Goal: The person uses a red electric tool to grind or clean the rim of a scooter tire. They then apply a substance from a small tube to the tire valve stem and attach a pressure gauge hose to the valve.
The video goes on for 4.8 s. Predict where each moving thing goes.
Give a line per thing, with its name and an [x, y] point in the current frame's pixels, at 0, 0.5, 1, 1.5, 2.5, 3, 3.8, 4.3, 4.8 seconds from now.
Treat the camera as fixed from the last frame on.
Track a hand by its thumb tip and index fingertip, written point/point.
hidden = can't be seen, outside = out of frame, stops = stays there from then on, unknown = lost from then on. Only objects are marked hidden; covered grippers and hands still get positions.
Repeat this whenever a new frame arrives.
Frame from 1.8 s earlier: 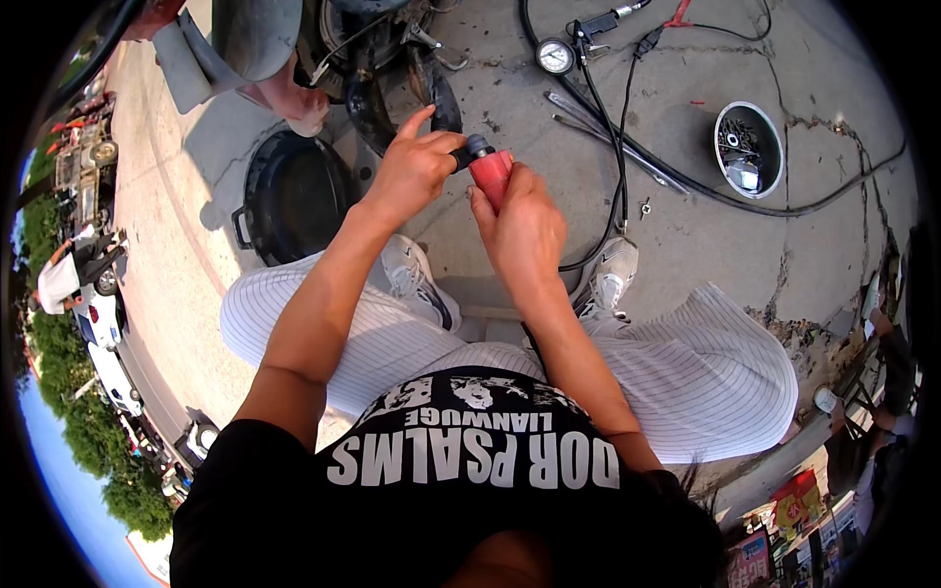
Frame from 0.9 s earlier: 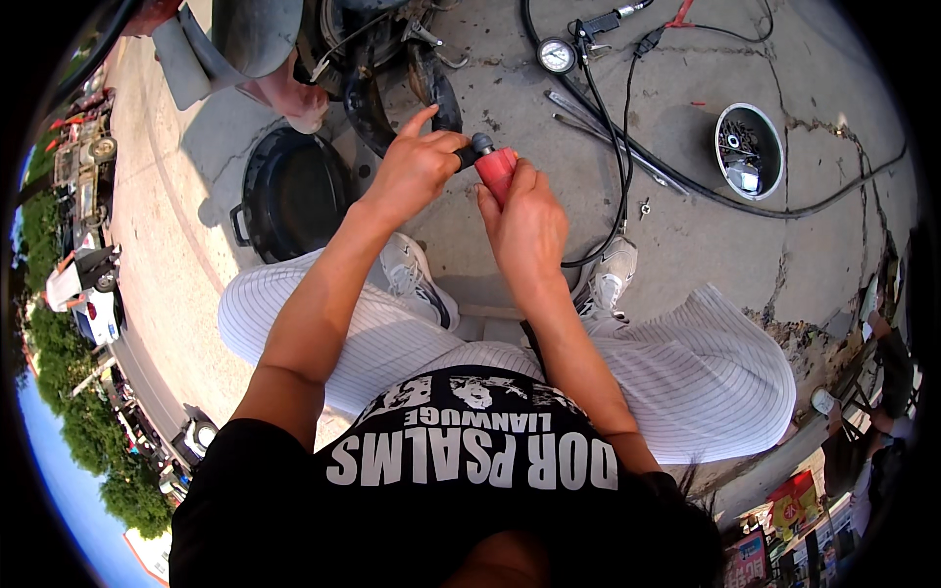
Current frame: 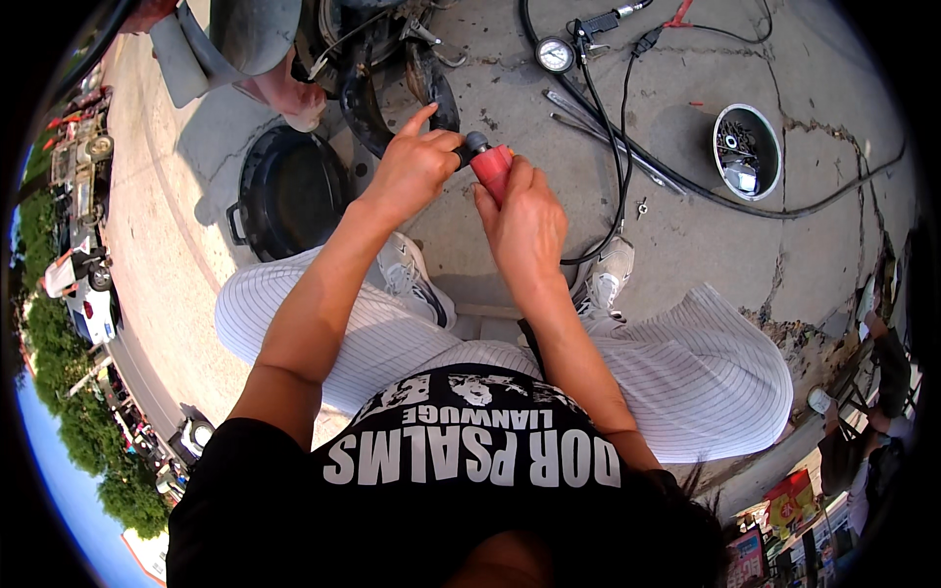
red electric grinder: [493, 169] [496, 165] [498, 162] [493, 163] [478, 165] [479, 166] [477, 164] stops
black rubber inner tube: [462, 151] [462, 145] [461, 135] [457, 133] [448, 133] [446, 129] [446, 126] stops
left hand: [437, 169]/[442, 168] [442, 160]/[444, 159] [444, 151]/[450, 148] [442, 147]/[454, 142] [445, 145]/[450, 142] [443, 143]/[450, 137] [450, 140]/[454, 140] [446, 134]/[454, 137] [447, 133]/[457, 137]
right hand: [481, 193]/[516, 166] [479, 188]/[519, 163] [475, 182]/[515, 159] [472, 180]/[512, 159] [464, 181]/[505, 162] [458, 184]/[502, 163] [458, 180]/[499, 159] stops

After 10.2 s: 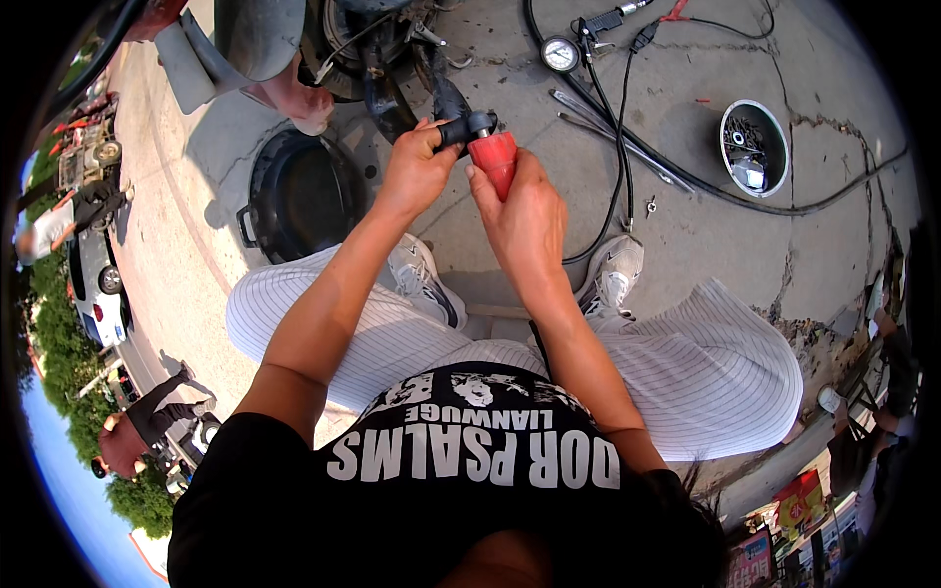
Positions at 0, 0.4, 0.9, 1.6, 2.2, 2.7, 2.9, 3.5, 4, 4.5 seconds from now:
left hand: [459, 145]/[469, 139] [454, 136]/[466, 131] [457, 141]/[470, 130] [449, 148]/[470, 139] [431, 148]/[446, 150] [430, 154]/[431, 161] [434, 155]/[435, 161] [438, 152]/[440, 157] [435, 152]/[449, 150] [441, 149]/[462, 134]

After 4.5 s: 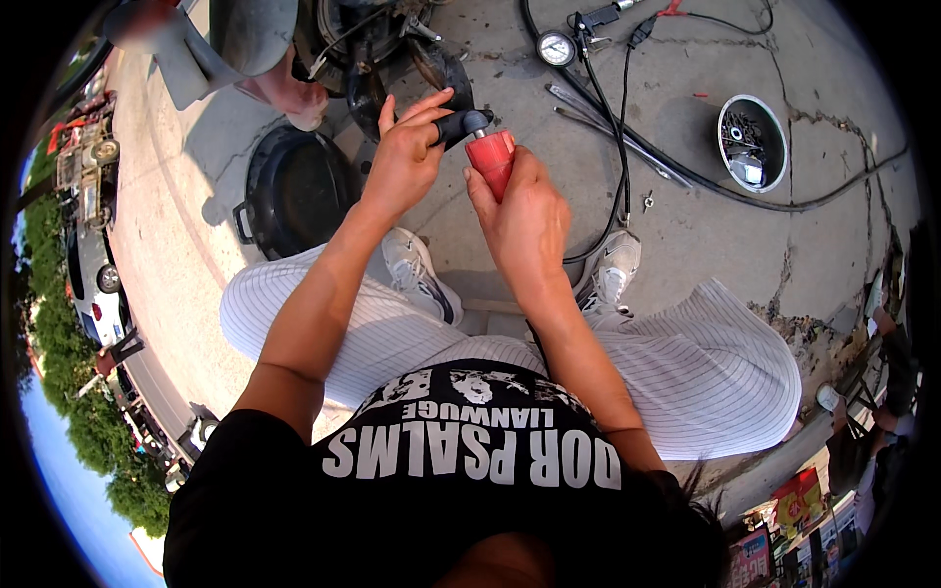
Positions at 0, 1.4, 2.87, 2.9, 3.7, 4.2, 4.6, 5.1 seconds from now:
left hand: [434, 143]/[455, 128] [427, 152]/[427, 159] [439, 137]/[459, 125] [438, 138]/[458, 126] [430, 145]/[454, 136] [421, 152]/[423, 162] [432, 143]/[448, 133] [435, 130]/[449, 114]

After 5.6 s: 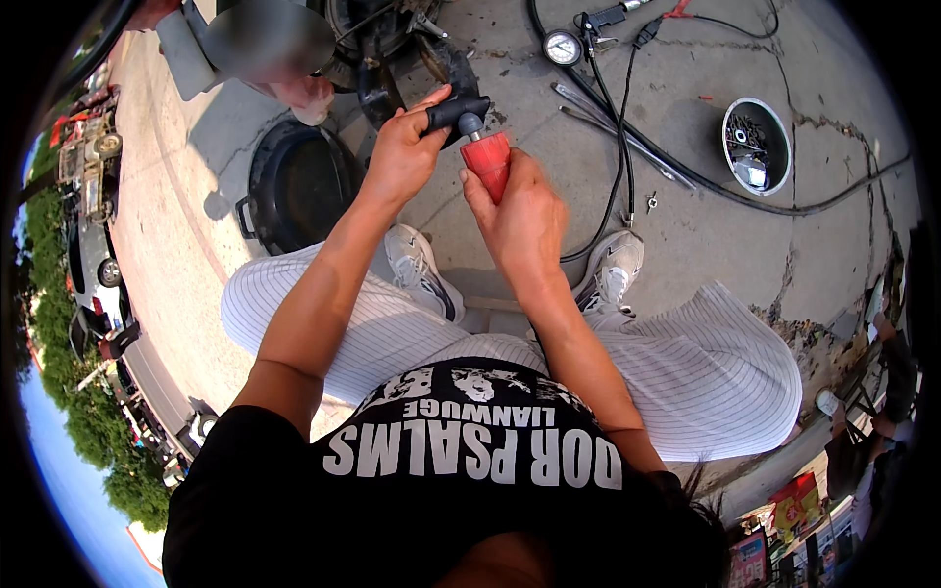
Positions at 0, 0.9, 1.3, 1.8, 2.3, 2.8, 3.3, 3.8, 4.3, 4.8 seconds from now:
black rubber inner tube: [451, 110] [447, 112] [449, 111] [449, 114] [452, 119] [458, 122] [458, 125] [459, 126] [462, 130] [464, 133]
left hand: [444, 127]/[458, 113] [455, 132]/[468, 113] [451, 130]/[465, 111] [448, 133]/[462, 119] [451, 133]/[466, 117] [453, 136]/[471, 122] [442, 138]/[461, 131] [438, 142]/[445, 147] [437, 146]/[444, 153] [437, 149]/[435, 155]

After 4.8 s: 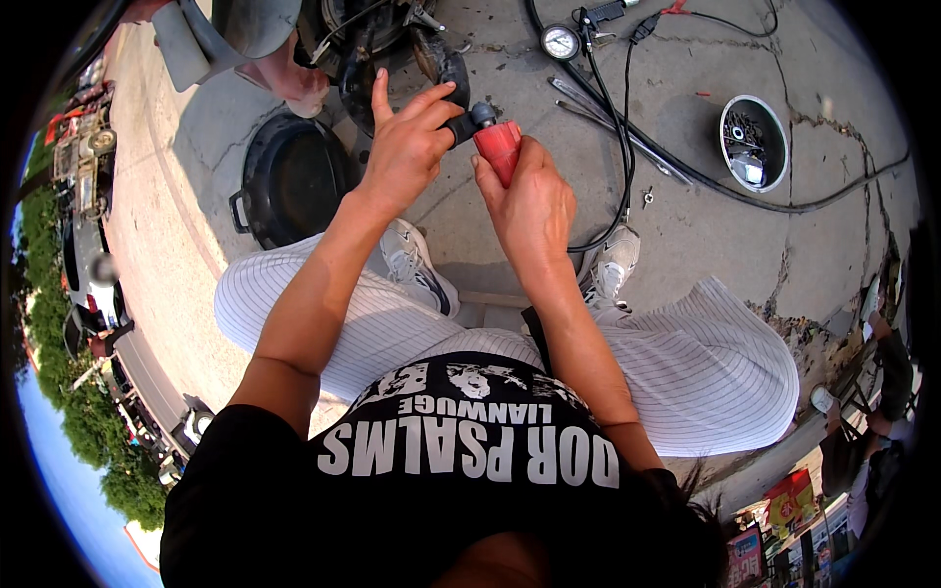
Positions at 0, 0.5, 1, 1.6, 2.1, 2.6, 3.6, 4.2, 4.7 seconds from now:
red electric grinder: [498, 147] [503, 149] [496, 147] [495, 146] [488, 147] [484, 147] [478, 149] [478, 149] [470, 154]
black rubber inner tube: [460, 126] [463, 128] [458, 124] [455, 119] [449, 112] [448, 105] [448, 107] [447, 114] [451, 107]
left hand: [433, 142]/[431, 149] [432, 142]/[432, 150] [441, 138]/[452, 137] [447, 135]/[465, 118] [448, 128]/[463, 114] [451, 123]/[466, 103] [456, 126]/[471, 107] [448, 129]/[465, 117] [446, 134]/[464, 119]
right hand: [480, 161]/[520, 146] [483, 164]/[524, 148] [477, 162]/[519, 146] [474, 160]/[515, 144] [471, 161]/[512, 143] [462, 161]/[504, 142] [462, 160]/[504, 144] [460, 164]/[501, 145] [457, 168]/[499, 146]

